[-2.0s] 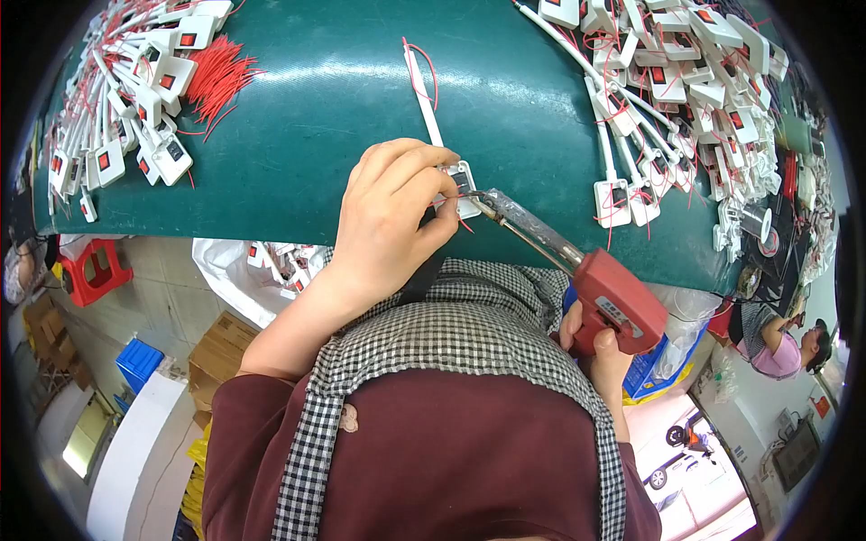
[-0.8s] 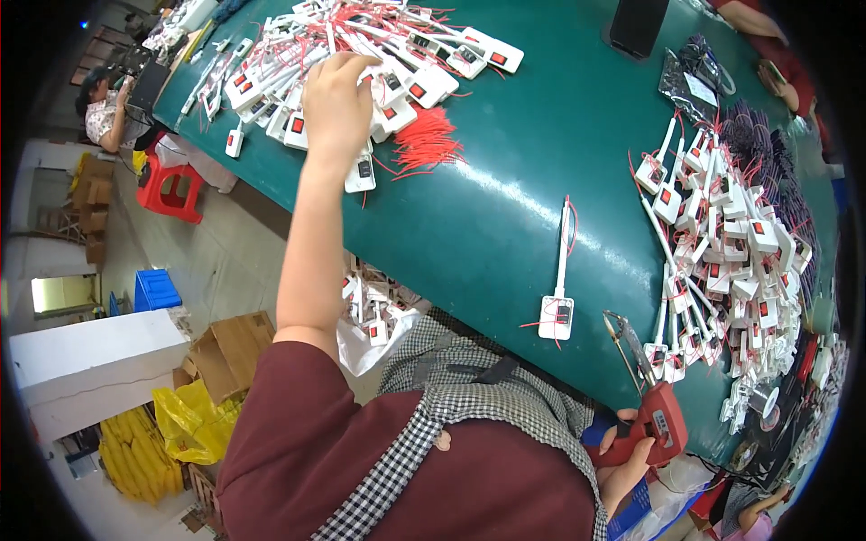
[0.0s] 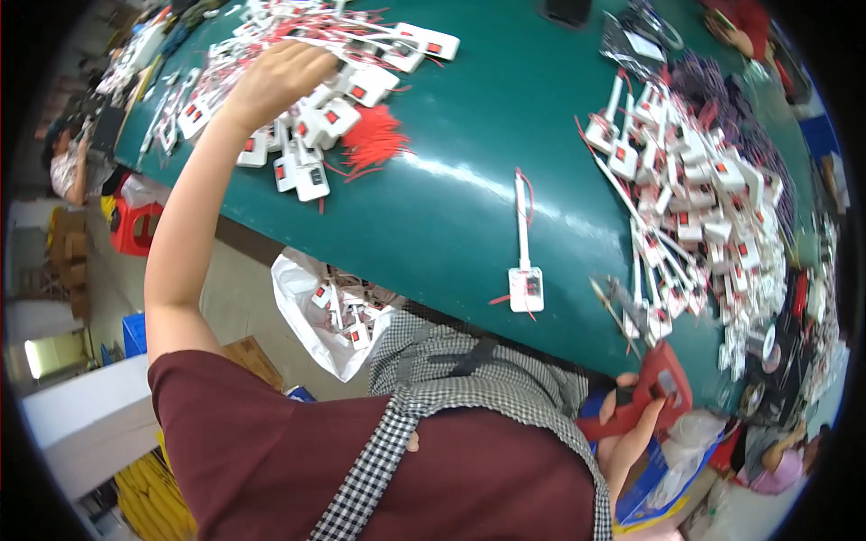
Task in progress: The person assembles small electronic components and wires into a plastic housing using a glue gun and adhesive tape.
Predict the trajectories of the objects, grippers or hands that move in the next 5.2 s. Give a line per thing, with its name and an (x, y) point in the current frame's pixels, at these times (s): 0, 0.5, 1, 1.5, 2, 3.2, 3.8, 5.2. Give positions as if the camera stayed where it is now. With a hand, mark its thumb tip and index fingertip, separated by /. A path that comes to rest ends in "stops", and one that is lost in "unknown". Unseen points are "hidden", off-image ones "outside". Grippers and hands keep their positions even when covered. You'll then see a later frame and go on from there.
red soldering gun: (652, 383) (597, 289) (615, 318) (638, 352) (649, 374) (625, 378) (623, 379) (639, 384)
white switch housing with stem: (525, 273) (545, 257) (587, 241) stops
white switch housing with stem: (325, 54) (487, 238) (527, 272) stops
left hand: (315, 72)/(325, 59) (466, 252)/(472, 247) (526, 282)/(533, 273) (512, 298)/(526, 292) (527, 312)/(534, 307) (528, 286)/(524, 281) (526, 285)/(522, 280) (388, 177)/(383, 168)
right hand: (665, 402)/(647, 363) (632, 310)/(593, 252) (646, 337)/(610, 278) (660, 375)/(625, 324) (666, 396)/(644, 347) (622, 405)/(601, 378) (620, 406)/(594, 396) (638, 409)/(631, 370)

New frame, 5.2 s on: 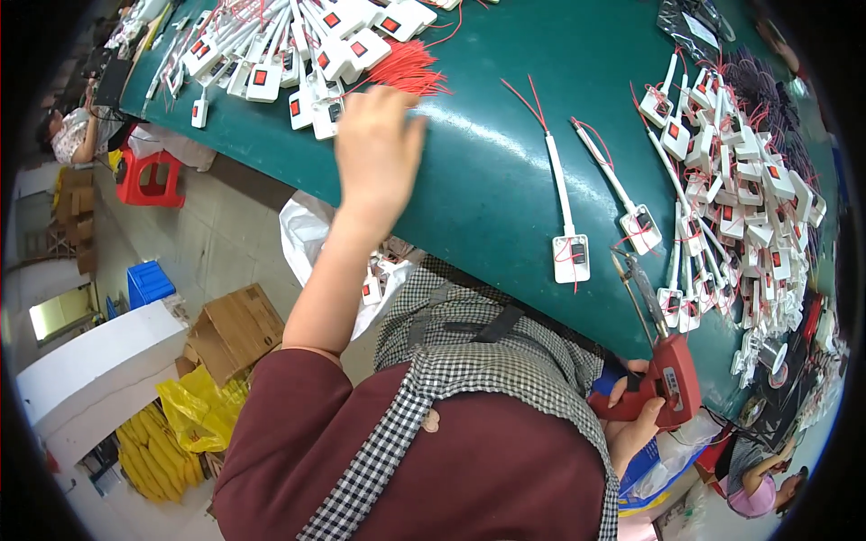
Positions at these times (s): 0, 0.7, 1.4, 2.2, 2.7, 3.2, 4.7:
red soldering gun: (664, 375) (669, 346) (676, 357) (665, 372) (691, 422) (721, 510) (754, 501)
left hand: (419, 117)/(414, 106) (489, 178)/(489, 169) (537, 229)/(537, 218) (529, 233)/(525, 224) (525, 204)/(520, 199) (517, 194)/(514, 195) (532, 211)/(528, 207)
right hand: (662, 402)/(656, 358) (661, 363)/(665, 326) (663, 371)/(677, 336) (661, 387)/(663, 355) (679, 437)/(702, 393) (722, 506)/(732, 496) (743, 505)/(770, 477)

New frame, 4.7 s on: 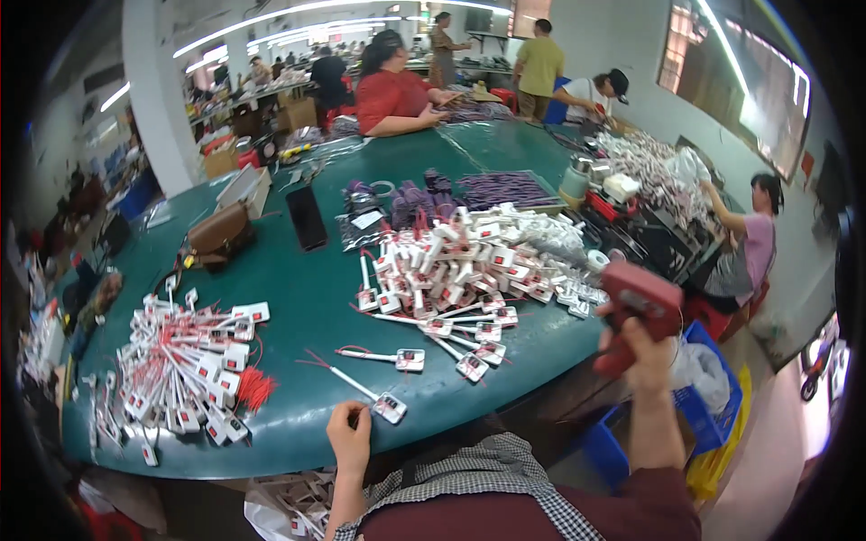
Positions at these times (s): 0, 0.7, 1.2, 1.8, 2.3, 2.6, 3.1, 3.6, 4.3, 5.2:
red soldering gun: (636, 303) (549, 329) (551, 330) (556, 328) (557, 320) (555, 319) (559, 322) (568, 335) (508, 405) (496, 405)
short red wire: hidden hidden hidden hidden hidden hidden hidden (356, 411) (388, 417) hidden
left hand: (364, 410)/(361, 410) (333, 412)/(333, 413) (333, 412)/(332, 414) (346, 410)/(345, 409) (351, 400)/(349, 403) (350, 394)/(348, 398) (351, 395)/(349, 397) (368, 402)/(363, 401) (393, 413)/(387, 412) unknown
right hand: (628, 318)/(623, 287) (554, 332)/(533, 319) (555, 334)/(535, 323) (560, 331)/(541, 326) (564, 322)/(543, 319) (561, 319)/(541, 314) (566, 322)/(544, 317) (581, 341)/(553, 339) (506, 424)/(496, 412) (494, 421)/(490, 421)

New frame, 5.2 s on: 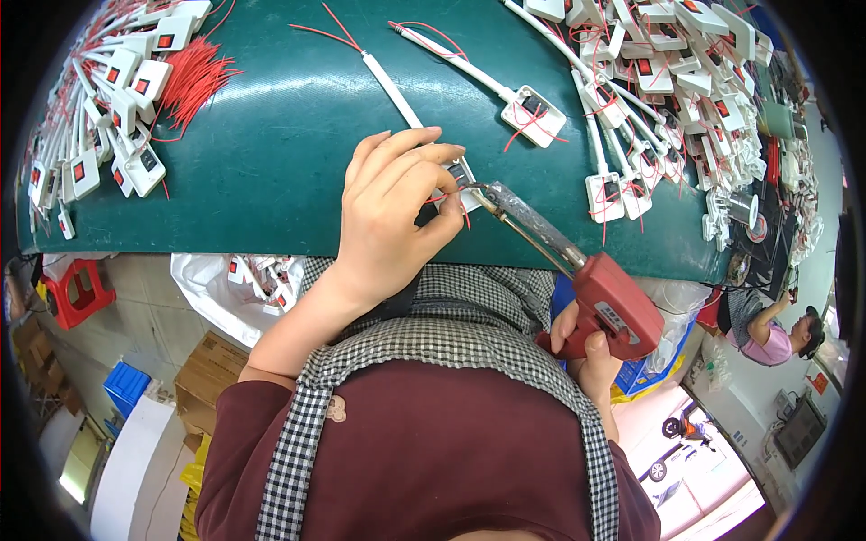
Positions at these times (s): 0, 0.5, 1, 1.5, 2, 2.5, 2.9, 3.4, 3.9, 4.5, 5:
red soldering gun: (606, 300) (620, 307) (642, 309) (681, 314) (661, 317) (668, 318) (689, 304) (686, 312) (682, 310) (682, 314) (672, 312)
white switch housing with stem: (521, 107) (521, 107) (521, 107) (531, 85) (478, 102) outside hidden hidden hidden hidden hidden
white switch housing with stem: (449, 173) (449, 173) (449, 173) (498, 117) (452, 116) outside hidden hidden hidden hidden hidden
short red wire: hidden hidden (436, 200) (474, 147) (417, 127) hidden hidden hidden hidden hidden hidden
right hand: (598, 339)/(573, 295) (610, 348)/(592, 279) (638, 344)/(621, 278) (677, 339)/(673, 286) (657, 332)/(659, 294) (665, 331)/(667, 297) (688, 319)/(664, 281) (685, 325)/(662, 286) (680, 327)/(670, 289) (680, 331)/(666, 291) (669, 331)/(671, 292)

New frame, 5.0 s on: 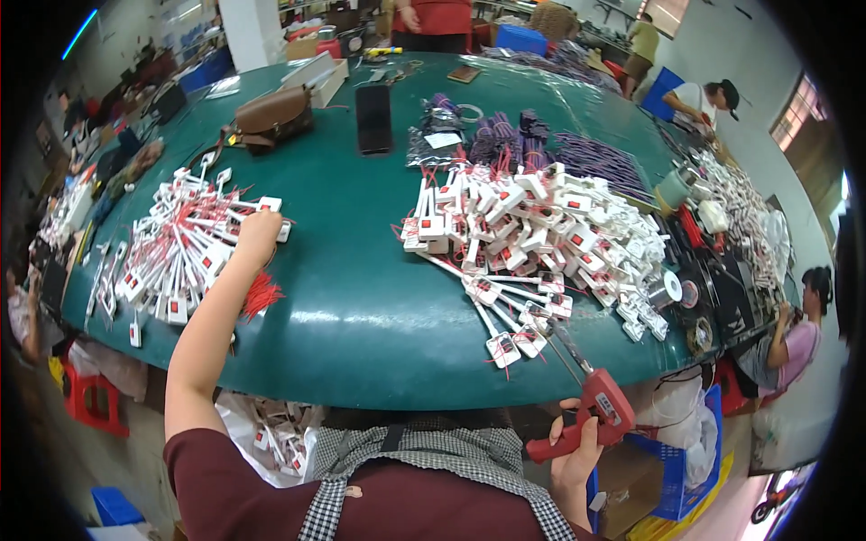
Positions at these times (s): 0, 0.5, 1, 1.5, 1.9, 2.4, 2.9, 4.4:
red soldering gun: (599, 403) (601, 397) (585, 382) (489, 350) (483, 373) (502, 347) (488, 355) (538, 416)
white switch housing with stem: (265, 206) (238, 178) (344, 283) (404, 336) (404, 359) stops
left hand: (266, 229)/(269, 225) (233, 188)/(229, 188) (331, 289)/(333, 286) (407, 354)/(409, 342) (420, 398)/(422, 390) (389, 368)/(393, 365) (422, 380)/(425, 372) (399, 358)/(397, 355)
right hand: (599, 417)/(595, 391) (603, 409)/(591, 388) (600, 391)/(568, 363) (517, 351)/(472, 329) (510, 376)/(468, 353) (527, 350)/(485, 330) (510, 355)/(471, 335) (527, 441)/(523, 406)

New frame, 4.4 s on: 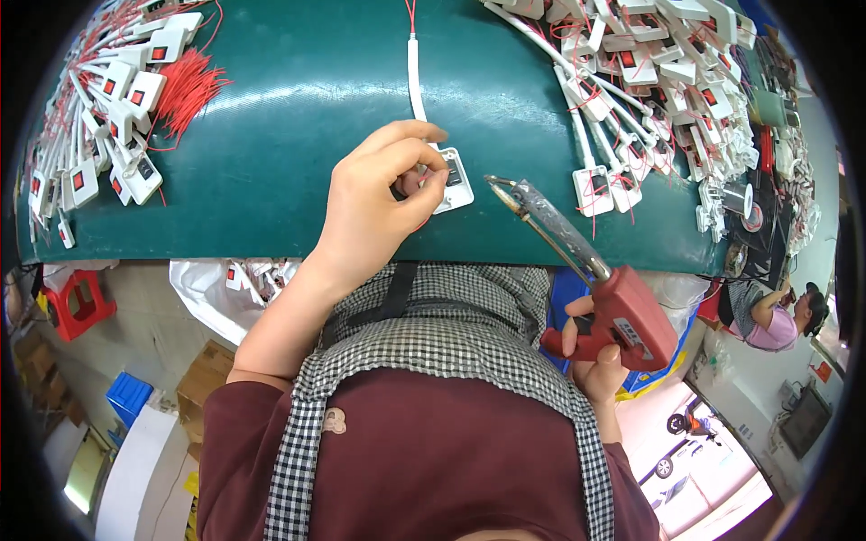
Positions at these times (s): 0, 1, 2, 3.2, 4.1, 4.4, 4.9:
red soldering gun: (624, 314) (602, 291) (619, 291) (622, 294) (608, 304) stops
short red wire: hidden hidden hidden (227, 97) (423, 192) (442, 192) (456, 192)
left hand: (437, 174)/(435, 170) (435, 180)/(434, 176) (432, 183)/(435, 178) (227, 96)/(217, 94) (438, 188)/(435, 180) (436, 193)/(438, 187) (445, 194)/(448, 186)
right hand: (613, 356)/(597, 279) (591, 330)/(567, 283) (612, 334)/(591, 270) (621, 325)/(600, 272) (601, 344)/(580, 278) (600, 340)/(579, 278) (601, 342)/(575, 286)

